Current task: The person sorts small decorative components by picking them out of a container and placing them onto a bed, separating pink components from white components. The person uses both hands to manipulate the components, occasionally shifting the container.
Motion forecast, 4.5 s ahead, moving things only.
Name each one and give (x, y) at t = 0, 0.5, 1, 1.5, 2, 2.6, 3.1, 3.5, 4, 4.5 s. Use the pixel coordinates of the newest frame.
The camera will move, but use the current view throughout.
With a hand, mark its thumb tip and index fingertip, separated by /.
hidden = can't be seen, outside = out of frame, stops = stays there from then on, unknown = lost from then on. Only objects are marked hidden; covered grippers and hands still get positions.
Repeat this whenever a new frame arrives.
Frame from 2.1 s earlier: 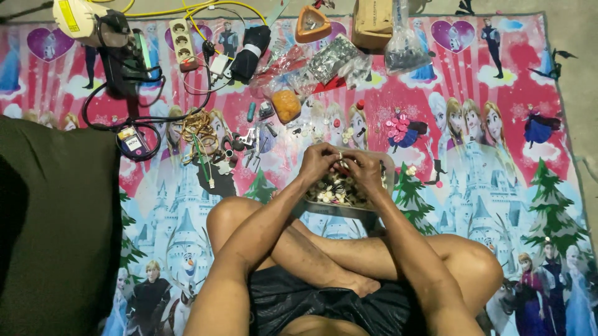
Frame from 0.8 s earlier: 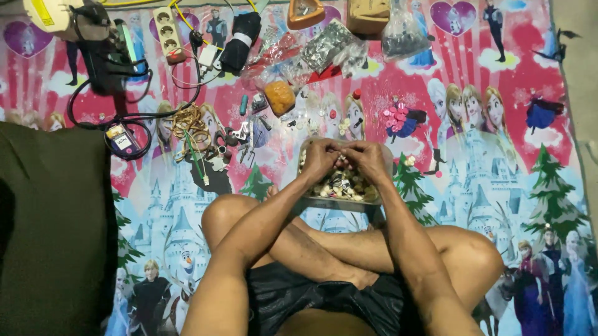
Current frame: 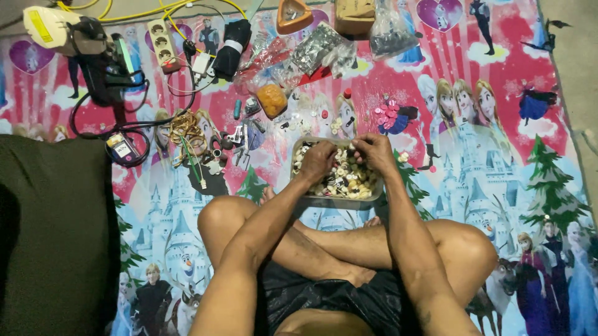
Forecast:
left hand: (337, 153)/(334, 152) (344, 161)/(339, 161) (310, 118)/(307, 115) (308, 118)/(303, 117) (316, 126)/(317, 124) (312, 154)/(310, 154) (327, 158)/(328, 151) (329, 154)/(329, 147) (333, 156)/(334, 146) (317, 130)/(318, 127)
right hand: (353, 141)/(353, 141) (349, 147)/(350, 143) (351, 140)/(353, 136) (340, 122)/(341, 124) (352, 130)/(353, 131) (336, 163)/(339, 161) (332, 156)/(332, 150) (332, 151)/(330, 148) (333, 153)/(334, 144) (344, 115)/(347, 110)

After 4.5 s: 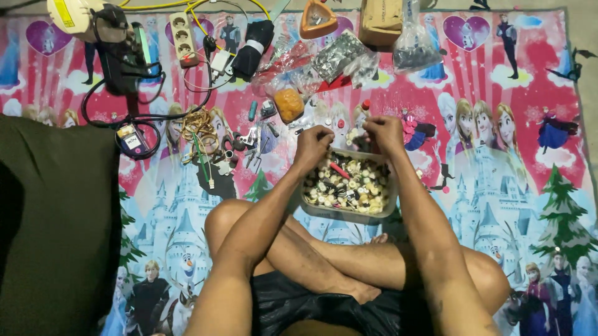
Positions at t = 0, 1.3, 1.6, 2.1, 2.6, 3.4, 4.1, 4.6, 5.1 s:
small red stick-shaped tool: (339, 171) (342, 181) (348, 183) (346, 178) (267, 156) (262, 165) stops
left hand: (335, 138)/(336, 135) (320, 160)/(324, 160) (342, 172)/(346, 166) (340, 179)/(335, 176) (264, 154)/(260, 155) (326, 163)/(327, 164) (334, 172)/(329, 167) (333, 163)/(334, 160) (343, 159)/(348, 157)
right hand: (364, 125)/(367, 120) (350, 185)/(351, 181) (357, 190)/(354, 186) (352, 176)/(353, 172) (260, 158)/(263, 150) (344, 171)/(346, 166) (334, 173)/(336, 172) (348, 161)/(345, 160) (351, 163)/(350, 157)

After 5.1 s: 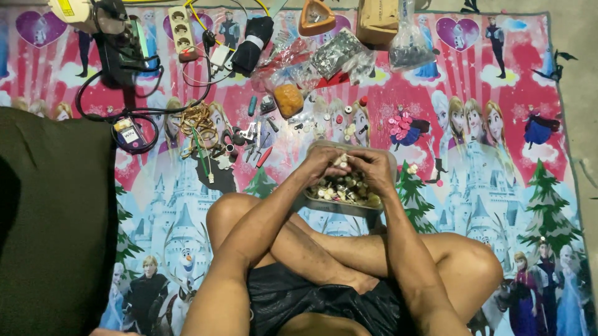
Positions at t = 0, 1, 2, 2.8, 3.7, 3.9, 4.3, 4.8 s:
left hand: (342, 155)/(347, 153) (343, 150)/(349, 145) (345, 140)/(349, 134) (327, 124)/(334, 120) (344, 133)/(343, 124) (346, 135)/(346, 129) stops
right hand: (350, 159)/(350, 153) (355, 156)/(356, 150) (353, 148)/(357, 143) (361, 126)/(363, 123) (348, 138)/(352, 128) (348, 141)/(352, 135) (348, 139)/(354, 128) (355, 135)/(357, 130)

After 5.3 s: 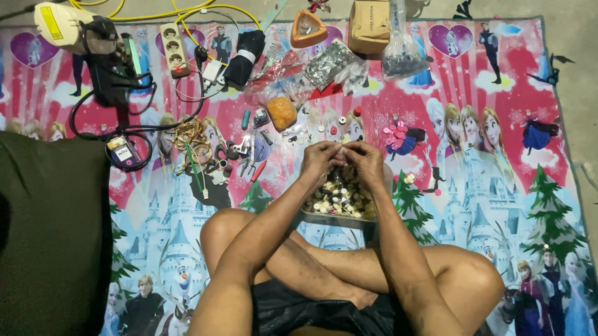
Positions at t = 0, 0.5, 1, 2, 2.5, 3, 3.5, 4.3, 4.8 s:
left hand: (342, 145)/(342, 144) (338, 128)/(341, 127) (343, 134)/(345, 134) (334, 169)/(336, 167) (341, 173)/(343, 171) (337, 180)/(343, 175) (348, 170)/(350, 169) (346, 171)/(345, 165) (349, 171)/(353, 164)
right hand: (342, 148)/(345, 144) (351, 141)/(351, 136) (353, 138)/(352, 135) (378, 174)/(376, 169) (358, 181)/(356, 179) (366, 175)/(365, 176) (356, 176)/(353, 173) (355, 171)/(356, 166) (356, 169)/(356, 166)

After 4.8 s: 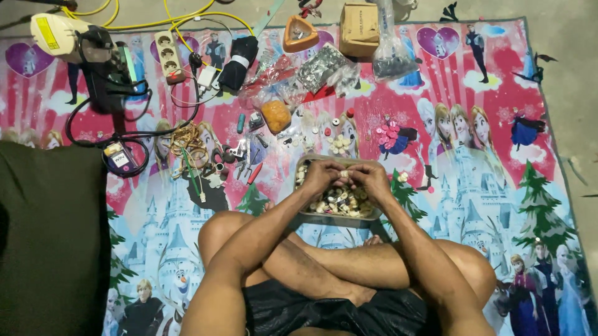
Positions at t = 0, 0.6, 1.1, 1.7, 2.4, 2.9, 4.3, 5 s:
left hand: (342, 175)/(346, 167) (343, 173)/(344, 170) (332, 156)/(334, 156) (337, 170)/(337, 169) (338, 175)/(338, 175) (337, 175)/(338, 175) (342, 173)/(344, 167) (340, 171)/(342, 171)
right hand: (349, 173)/(349, 169) (351, 168)/(352, 165) (343, 146)/(341, 142) (363, 171)/(361, 167) (353, 179)/(354, 178) (354, 184)/(352, 183) (348, 169)/(348, 167) (345, 172)/(347, 169)

